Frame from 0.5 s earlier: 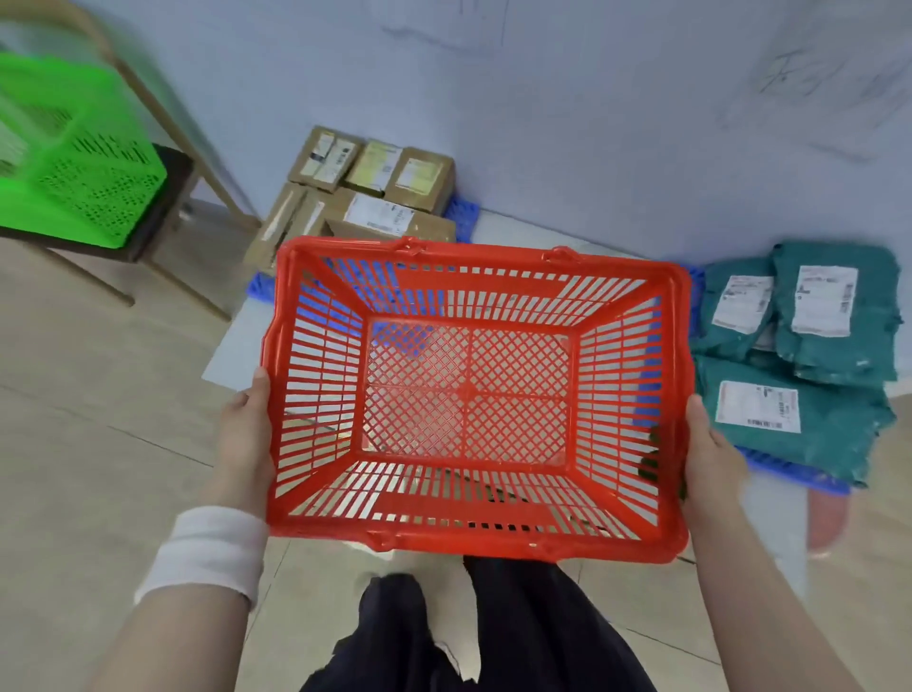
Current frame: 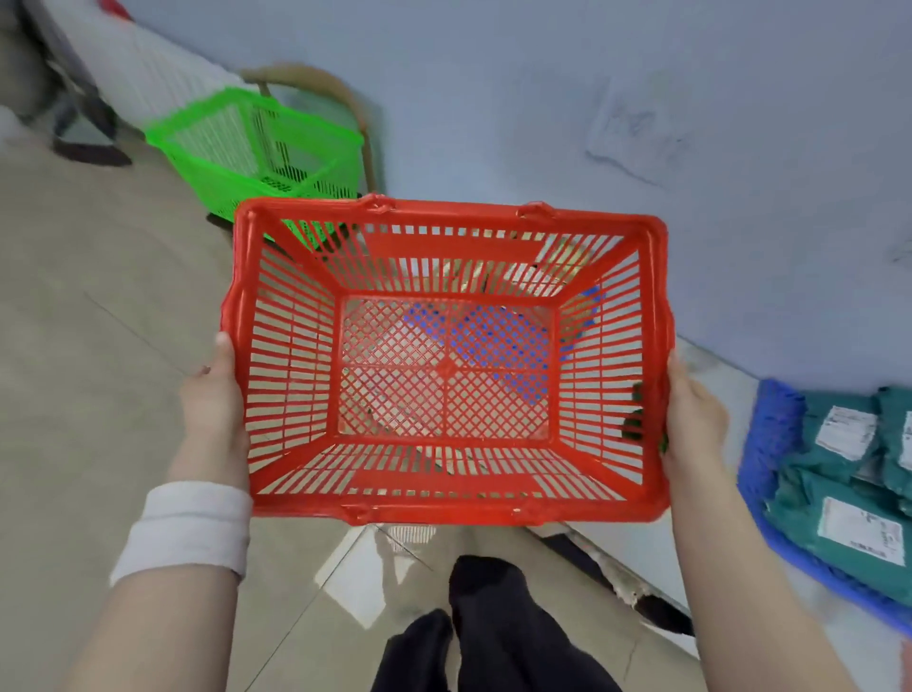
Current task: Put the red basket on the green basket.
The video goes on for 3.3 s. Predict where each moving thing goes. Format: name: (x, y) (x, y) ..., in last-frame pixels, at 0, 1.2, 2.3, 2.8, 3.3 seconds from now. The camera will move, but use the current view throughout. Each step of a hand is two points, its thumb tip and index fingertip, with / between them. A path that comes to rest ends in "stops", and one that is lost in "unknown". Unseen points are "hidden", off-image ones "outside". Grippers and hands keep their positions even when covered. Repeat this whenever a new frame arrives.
red plastic basket: (447, 367) (141, 48) (223, 76) (252, 125) (253, 129)
left hand: (222, 328)/(245, 354) outside (171, 27)/(179, 56) (195, 83)/(196, 110) (194, 92)/(191, 111)
right hand: (670, 347)/(646, 396) (297, 35)/(306, 91) (305, 72)/(305, 117) (332, 135)/(327, 167) (328, 145)/(324, 175)

